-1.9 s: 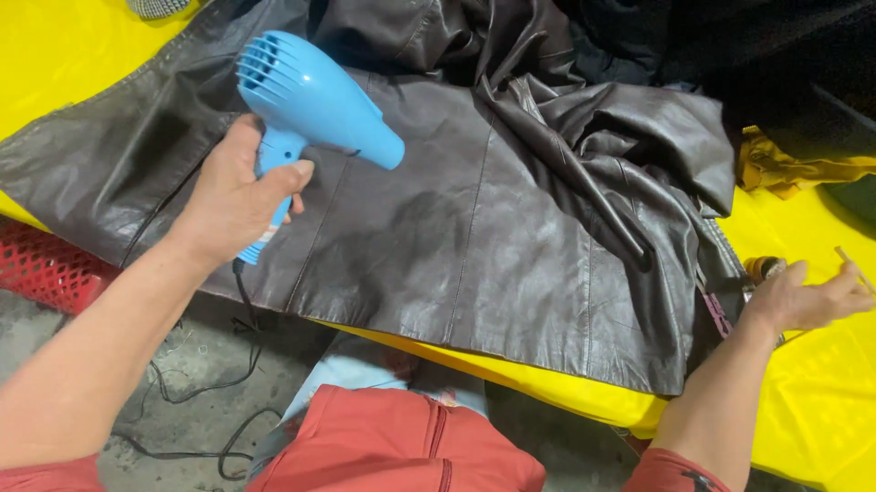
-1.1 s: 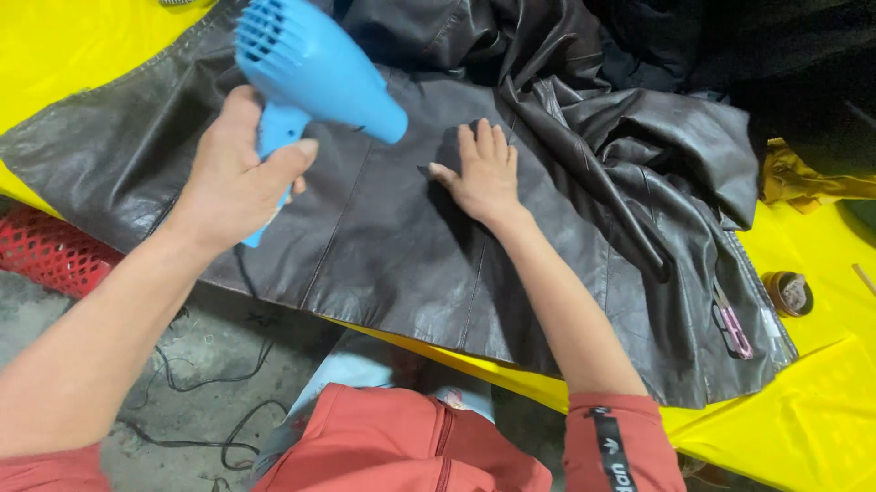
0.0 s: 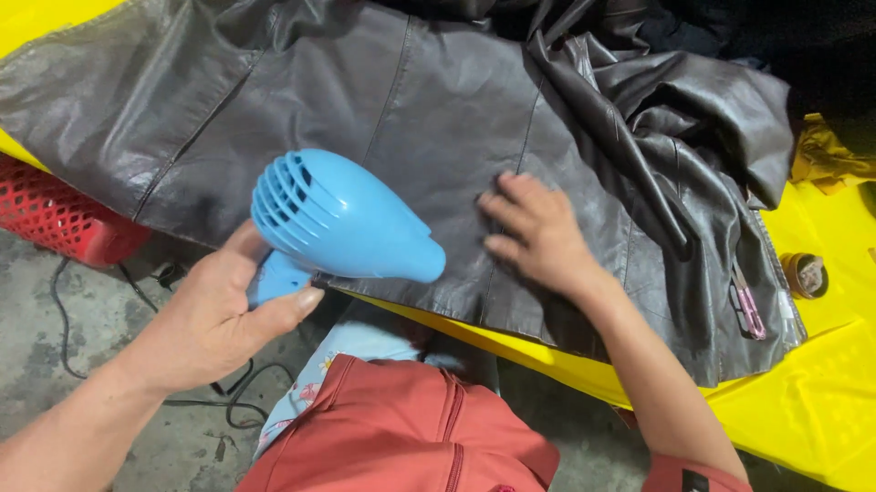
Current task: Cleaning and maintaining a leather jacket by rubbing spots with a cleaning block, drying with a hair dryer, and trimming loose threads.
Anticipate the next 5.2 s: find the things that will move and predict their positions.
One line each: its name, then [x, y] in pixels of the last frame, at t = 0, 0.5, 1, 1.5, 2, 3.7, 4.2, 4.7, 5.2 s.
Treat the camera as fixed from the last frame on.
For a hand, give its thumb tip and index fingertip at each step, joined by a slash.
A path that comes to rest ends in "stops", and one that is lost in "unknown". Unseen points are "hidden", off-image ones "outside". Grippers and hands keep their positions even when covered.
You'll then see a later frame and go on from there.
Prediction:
blue hair dryer: [333, 225] [226, 117] [281, 9] [336, 85] [366, 140] hidden hidden hidden outside
small stained cleaning wad: [810, 276] [810, 276] [810, 276] [810, 276] [810, 276] [810, 276] [810, 276] [820, 276] outside
left hand: [303, 303]/[319, 239] [236, 220]/[209, 138] [288, 127]/[264, 38] [321, 186]/[316, 134] [335, 228]/[341, 169] unknown
right hand: [492, 246]/[488, 200] [432, 179]/[426, 134] [425, 85]/[436, 43] [519, 174]/[535, 129] [489, 277]/[484, 229] [792, 305]/[805, 293] [743, 310]/[760, 308] [828, 278]/[838, 292] [866, 185]/outside

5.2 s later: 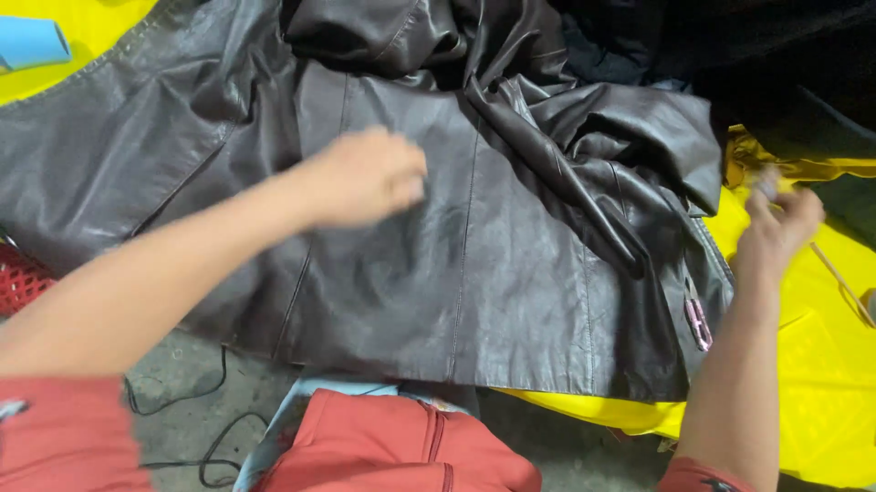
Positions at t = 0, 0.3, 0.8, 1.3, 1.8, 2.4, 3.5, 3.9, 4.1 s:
dark brown leather jacket: [404, 198] [391, 199] [400, 182] [401, 183] [389, 186] [376, 192] [366, 186] stops
small stained cleaning wad: [766, 184] [455, 108] [538, 105] [514, 116] [489, 82] [406, 93] [346, 127] [335, 106] [358, 125]
left hand: [412, 199]/[416, 183] [393, 71]/[407, 50] [349, 7]/outside [370, 148]/[362, 59] [330, 108]/[305, 10] [329, 117]/[299, 23] [332, 150]/[309, 32] stops
right hand: [756, 190]/[771, 195] [471, 125]/[472, 108] [537, 116]/[542, 110] [513, 134]/[521, 122] [490, 103]/[496, 87] [417, 110]/[417, 92] [364, 125]/[350, 116] [359, 116]/[339, 102] [379, 127]/[364, 115]

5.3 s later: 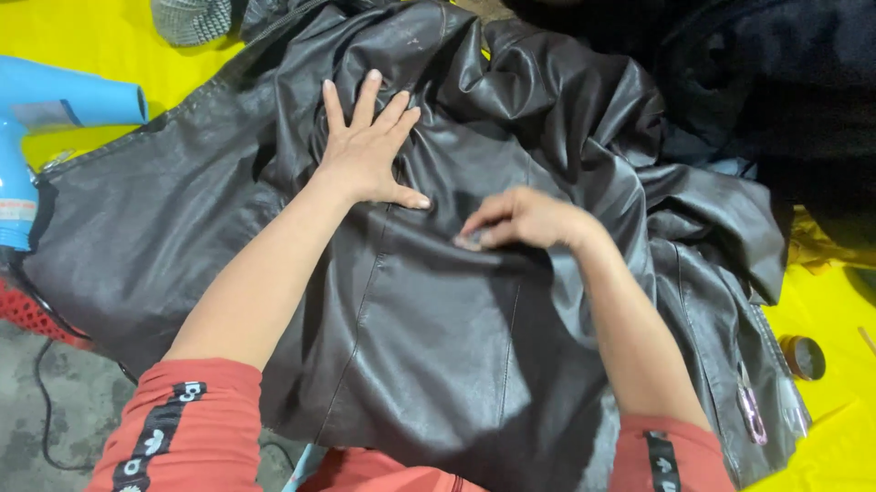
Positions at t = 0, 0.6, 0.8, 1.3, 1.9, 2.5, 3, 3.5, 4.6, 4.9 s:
small stained cleaning wad: [469, 241] [483, 240] [514, 157] [530, 158] [512, 184] [504, 166] [467, 151] [431, 162] [457, 194] [475, 154]
right hand: [485, 233]/[463, 224] [500, 242]/[478, 231] [522, 176]/[513, 155] [535, 172]/[530, 153] [520, 197]/[516, 178] [508, 185]/[501, 167] [470, 168]/[463, 150] [442, 177]/[433, 154] [470, 208]/[461, 192] [468, 166]/[466, 154]

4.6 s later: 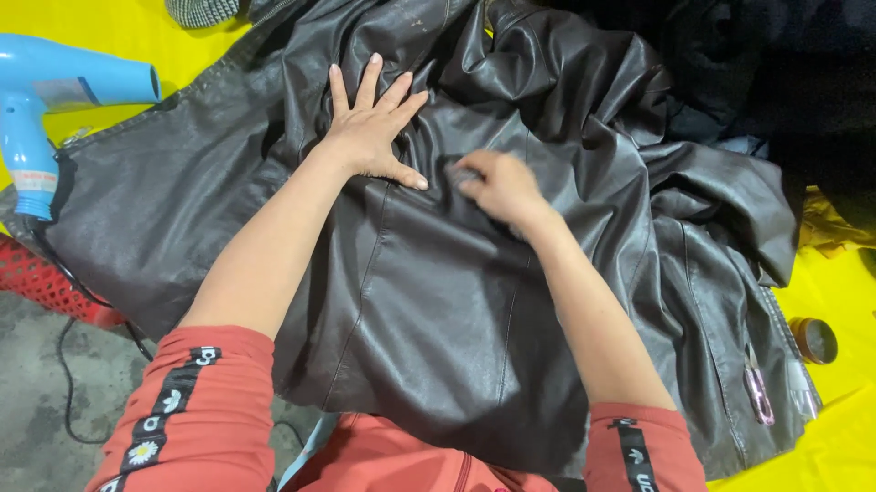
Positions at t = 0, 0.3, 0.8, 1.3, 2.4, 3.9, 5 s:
small stained cleaning wad: [461, 174] [479, 132] [539, 183] [551, 177] [532, 132] [576, 181] [525, 210]
left hand: [413, 193]/[418, 95] [414, 194]/[420, 94] [411, 173]/[427, 101] [469, 214]/[455, 152] [474, 237]/[443, 144] [468, 233]/[454, 152] [447, 235]/[447, 155]
right hand: [473, 187]/[465, 172] [471, 145]/[469, 132] [545, 194]/[538, 178] [552, 188]/[553, 171] [534, 150]/[535, 137] [573, 191]/[576, 177] [534, 225]/[532, 204]

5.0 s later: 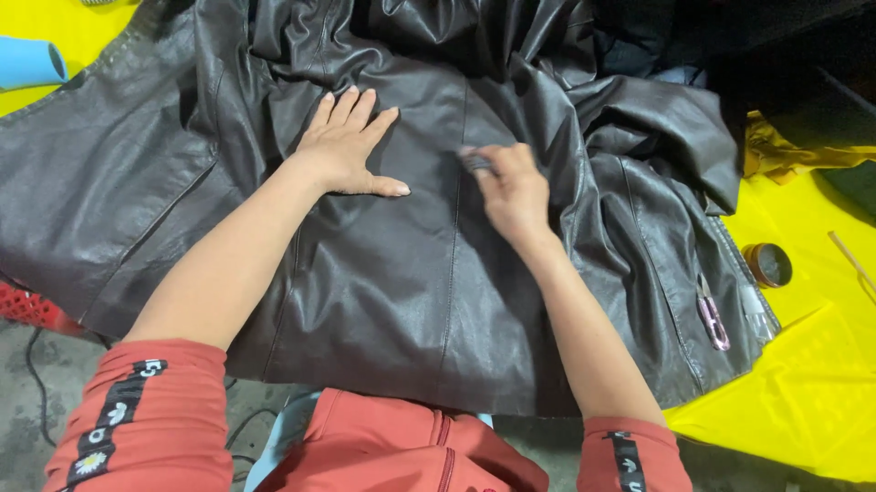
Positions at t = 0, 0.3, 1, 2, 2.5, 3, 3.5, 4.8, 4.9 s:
small stained cleaning wad: [474, 160] [500, 122] [407, 133] [332, 153] [322, 123] [343, 182] [379, 207] [429, 161] [429, 167]
left hand: [398, 195]/[389, 108] [398, 196]/[389, 107] [407, 200]/[385, 108] [252, 27]/[305, 39] [222, 28]/[288, 30] [228, 29]/[292, 31] [350, 93]/[353, 86] [416, 187]/[420, 134] [408, 199]/[411, 135]
right hand: [484, 174]/[479, 152] [503, 137]/[502, 116] [426, 142]/[424, 124] [359, 160]/[345, 139] [346, 133]/[329, 115] [379, 188]/[350, 168] [414, 216]/[384, 194] [439, 175]/[437, 154] [435, 176]/[433, 156]

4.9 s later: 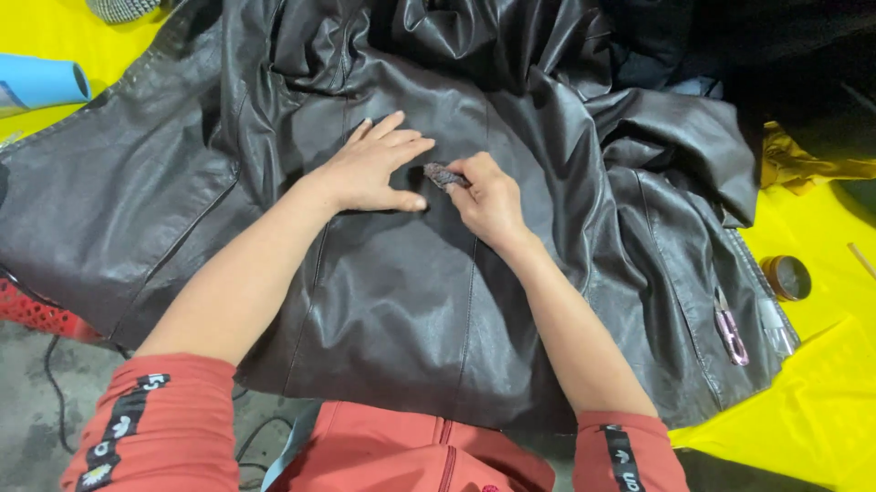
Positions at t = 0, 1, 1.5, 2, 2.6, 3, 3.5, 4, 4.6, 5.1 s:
small stained cleaning wad: [442, 175] [436, 183] [371, 204] [332, 215] [507, 203] [454, 216] [449, 209] [764, 210] [779, 260] hidden
small translucent plastic scraper: [775, 321] [775, 321] [775, 321] [775, 321] [775, 321] [775, 321] [775, 321] [775, 321] [775, 321] [760, 238]
left hand: [421, 207]/[425, 143] [341, 208]/[317, 152] [334, 277]/[299, 187] [332, 278]/[294, 184] [445, 346]/[476, 267] [459, 358]/[482, 290] [449, 378]/[480, 296] [458, 369]/[486, 295] [465, 366]/[490, 297] [474, 373]/[500, 308]
right hand: [448, 184]/[447, 164] [448, 201]/[436, 178] [387, 216]/[378, 201] [352, 217]/[347, 205] [515, 215]/[514, 194] [475, 232]/[468, 212] [469, 226]/[462, 209] [758, 220]/[778, 217] [790, 292]/[795, 303] [741, 254]/[782, 219]

